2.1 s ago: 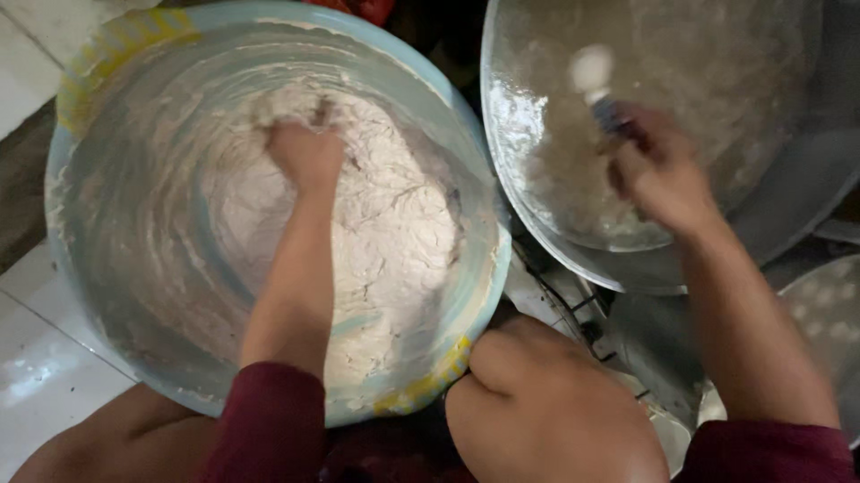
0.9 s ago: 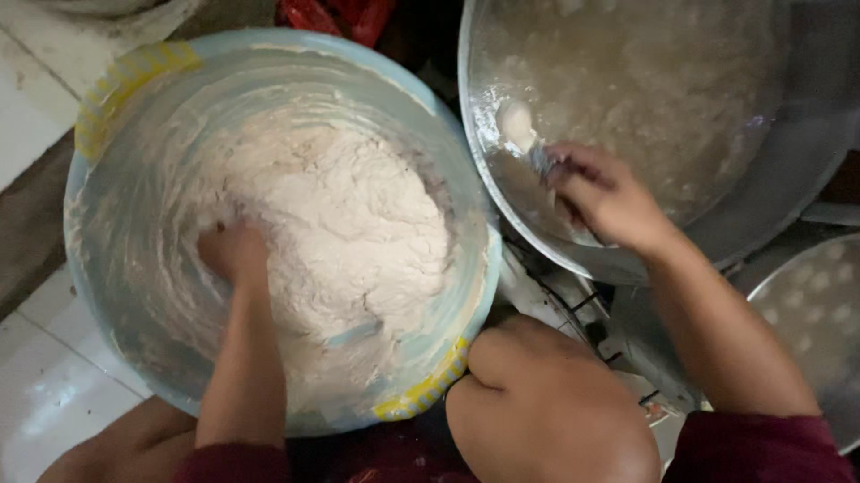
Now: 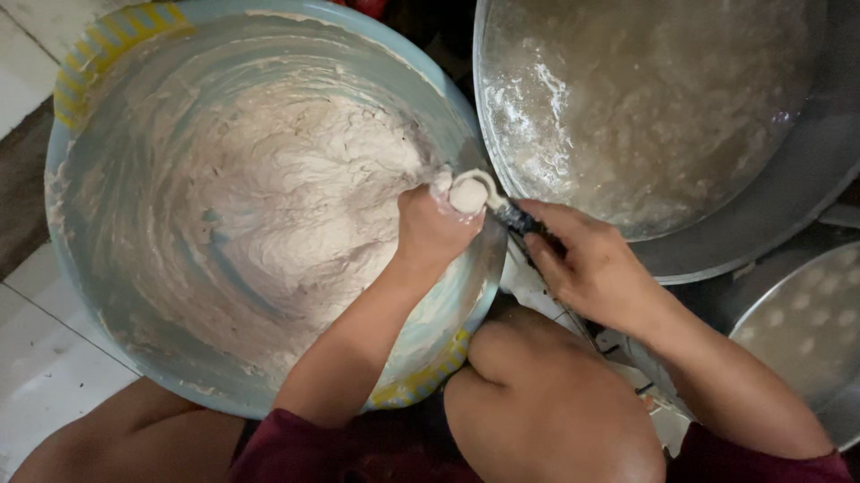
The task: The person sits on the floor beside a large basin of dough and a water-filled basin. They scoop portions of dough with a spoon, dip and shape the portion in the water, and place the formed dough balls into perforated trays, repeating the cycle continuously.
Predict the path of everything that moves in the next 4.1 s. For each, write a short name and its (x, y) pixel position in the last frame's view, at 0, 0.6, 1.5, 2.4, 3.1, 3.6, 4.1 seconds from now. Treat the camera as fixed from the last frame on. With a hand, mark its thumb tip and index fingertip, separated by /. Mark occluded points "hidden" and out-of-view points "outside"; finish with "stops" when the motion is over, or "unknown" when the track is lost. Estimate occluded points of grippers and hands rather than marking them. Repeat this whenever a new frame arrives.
white spoon with black handle: (504, 211) (629, 110) (572, 191) (537, 246) (640, 170) (524, 259) (594, 170)
mass of pale dough: (312, 201) (306, 200) (333, 205) (328, 200) (310, 195) (322, 197) (345, 192)
left hand: (483, 201)/(471, 195) (465, 201)/(460, 197) (279, 229)/(269, 229) (501, 237)/(485, 229) (468, 217)/(459, 218) (500, 237)/(494, 230) (343, 207)/(299, 203)
right hand: (532, 243)/(522, 205) (635, 143)/(637, 108) (597, 221)/(581, 187) (559, 279)/(553, 240) (651, 202)/(655, 165) (547, 292)/(535, 251) (605, 194)/(592, 178)

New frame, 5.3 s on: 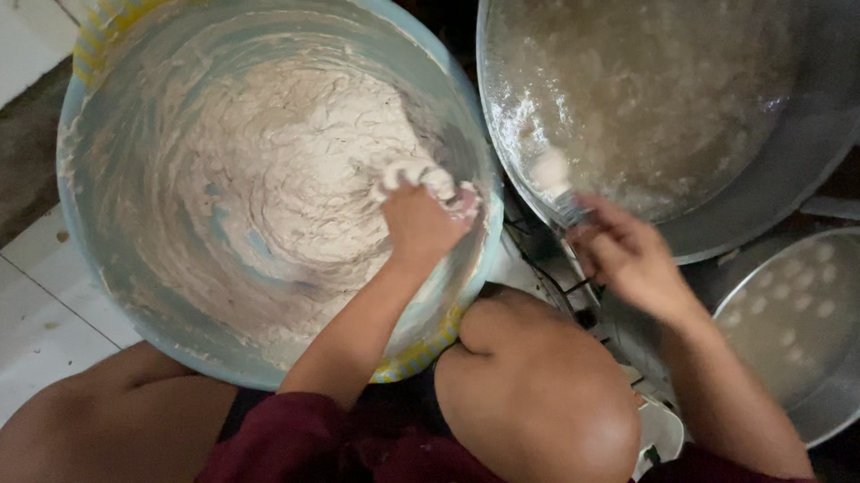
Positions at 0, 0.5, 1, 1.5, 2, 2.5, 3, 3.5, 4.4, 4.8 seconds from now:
white spoon with black handle: (567, 203) (600, 200) (517, 238) (670, 150) (689, 162) (523, 253) (647, 185) (551, 231) (593, 203) (620, 158)
mass of pale dough: (312, 174) (319, 169) (320, 170) (343, 190) (341, 167) (343, 175) (348, 187) (336, 171) (334, 189) (342, 176)
left hand: (470, 192)/(451, 190) (485, 210)/(470, 211) (489, 224)/(485, 213) (255, 191)/(238, 178) (444, 236)/(443, 232) (494, 226)/(485, 222) (350, 98)/(300, 105) (480, 213)/(468, 215) (281, 208)/(259, 214) (440, 231)/(432, 218)
right hand: (588, 237)/(577, 200) (612, 235)/(611, 214) (531, 269)/(522, 239) (667, 178)/(680, 144) (682, 197)/(691, 174) (541, 280)/(532, 243) (647, 215)/(656, 180) (581, 262)/(571, 235) (610, 230)/(598, 205) (613, 185)/(636, 173)

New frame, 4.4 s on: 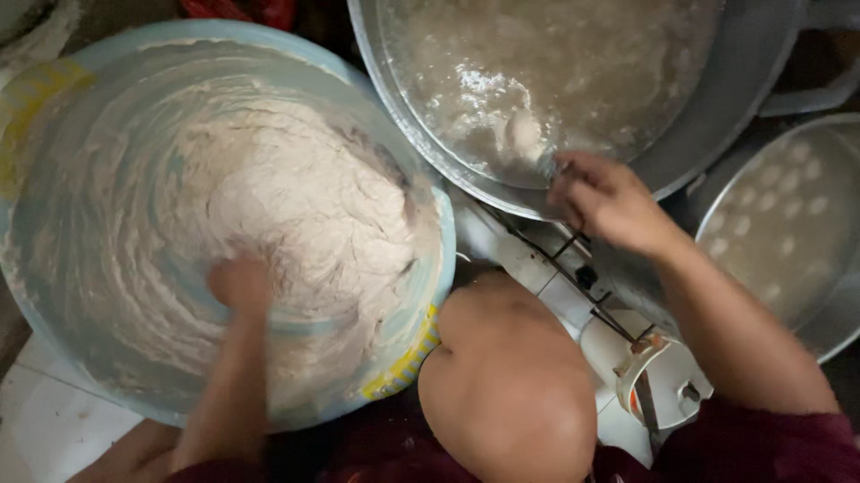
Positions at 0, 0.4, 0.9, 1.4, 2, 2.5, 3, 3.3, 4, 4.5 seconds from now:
white spoon with black handle: (546, 161) (568, 105) (527, 186) (511, 212) (513, 205) (474, 224) (528, 100) (542, 118) (470, 171) (556, 18)
mass of pale dough: (302, 215) (292, 205) (284, 214) (276, 208) (280, 214) (277, 210) (292, 208) (274, 214) (300, 211) (285, 207)
left hand: (256, 247)/(237, 259) (405, 230)/(395, 219) (446, 214)/(432, 215) (440, 211)/(414, 209) (444, 214)/(427, 218) (424, 227)/(398, 228) (389, 253)/(385, 236) (433, 221)/(434, 202) (299, 203)/(275, 201) (377, 203)/(359, 196)
right hand: (569, 184)/(553, 161) (568, 135)/(589, 115) (555, 214)/(543, 194) (538, 234)/(519, 211) (541, 230)/(532, 199) (496, 239)/(475, 218) (544, 137)/(550, 105) (558, 161)/(551, 141) (509, 183)/(482, 167) (564, 52)/(570, 22)

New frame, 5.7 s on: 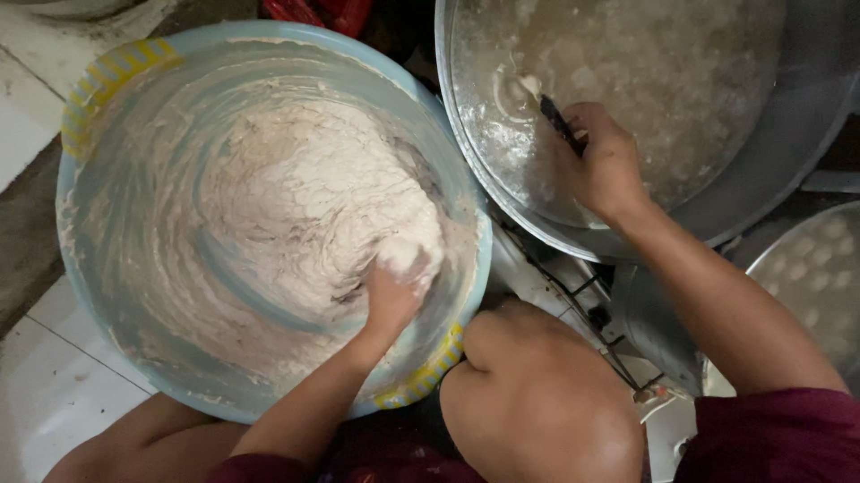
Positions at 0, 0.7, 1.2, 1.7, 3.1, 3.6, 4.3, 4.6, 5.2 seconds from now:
white spoon with black handle: (548, 109) (487, 222) (562, 133) (495, 219) (477, 210) (575, 45) (665, 14) (664, 91) (511, 242)
mass of pale dough: (325, 204) (317, 204) (312, 203) (314, 206) (304, 206) (346, 210) (344, 211) (341, 208) (321, 215)
left hand: (429, 271)/(429, 255) (471, 208)/(459, 199) (451, 198)/(428, 196) (474, 214)/(457, 202) (458, 195)/(451, 187) (283, 127)/(270, 109) (243, 171)/(230, 186) (389, 322)/(370, 325) (479, 233)/(457, 222)
right hand: (561, 143)/(569, 113) (517, 245)/(502, 212) (578, 167)/(575, 126) (517, 254)/(508, 213) (500, 238)/(490, 210) (589, 84)/(580, 67) (667, 59)/(666, 56) (663, 130)/(685, 100) (539, 274)/(524, 233)

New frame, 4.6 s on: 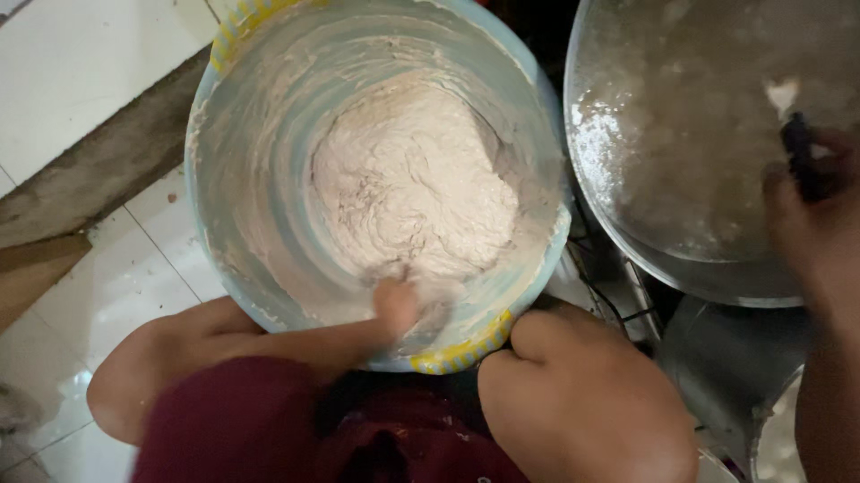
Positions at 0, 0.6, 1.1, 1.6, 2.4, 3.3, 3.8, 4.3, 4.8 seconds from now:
white spoon with black handle: (794, 131) (588, 247) (622, 178) (686, 143) (610, 137) (569, 199) (680, 118) (572, 205) (601, 160)
left hand: (431, 300)/(412, 298) (554, 232)/(535, 217) (490, 187)/(443, 194) (546, 195)/(542, 190) (446, 146)/(403, 155) (545, 183)/(533, 180) (525, 183)/(505, 176) (545, 190)/(529, 178) (415, 174)/(361, 164)
right hand: (781, 172)/(815, 145) (609, 285)/(603, 241) (642, 202)/(627, 184) (697, 178)/(687, 156) (622, 160)/(607, 142) (588, 231)/(588, 199) (685, 153)/(689, 117) (591, 241)/(588, 199) (619, 188)/(607, 160)

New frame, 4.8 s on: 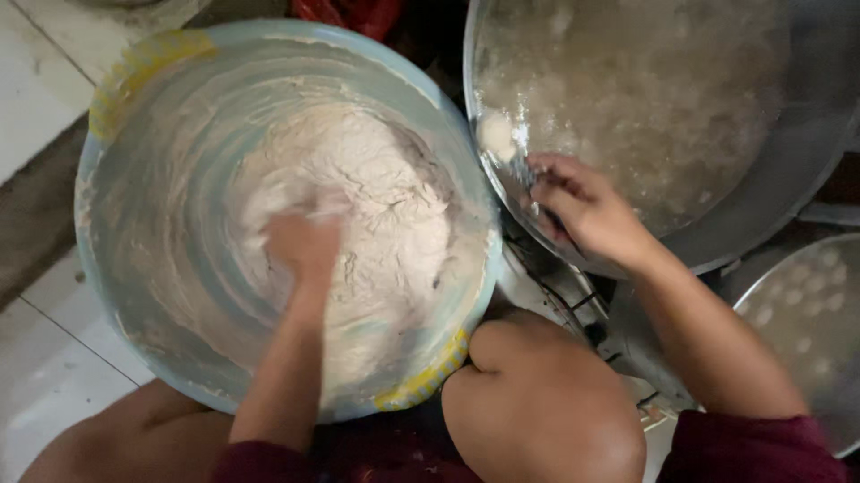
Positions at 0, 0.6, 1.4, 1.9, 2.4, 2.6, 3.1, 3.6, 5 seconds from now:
white spoon with black handle: (519, 169) (555, 114) (562, 128) (638, 120) (507, 249) (526, 229) (650, 159) (537, 259) (538, 252)
mass of pale dough: (352, 215) (329, 215) (344, 215) (318, 216) (324, 215) (341, 224) (346, 214) stops
left hand: (346, 205)/(288, 204) (428, 206)/(422, 199) (353, 130)/(315, 148) (468, 198)/(465, 197) (484, 235)/(464, 222) (382, 200)/(361, 189) (379, 273)/(380, 254) (494, 243)/(474, 237) (497, 245)/(482, 237)
right hand: (540, 193)/(525, 167) (567, 150)/(568, 121) (591, 166)/(571, 137) (652, 167)/(645, 140) (531, 270)/(515, 246) (554, 249)/(536, 230) (650, 189)/(666, 159) (565, 289)/(550, 253) (568, 279)/(556, 248)

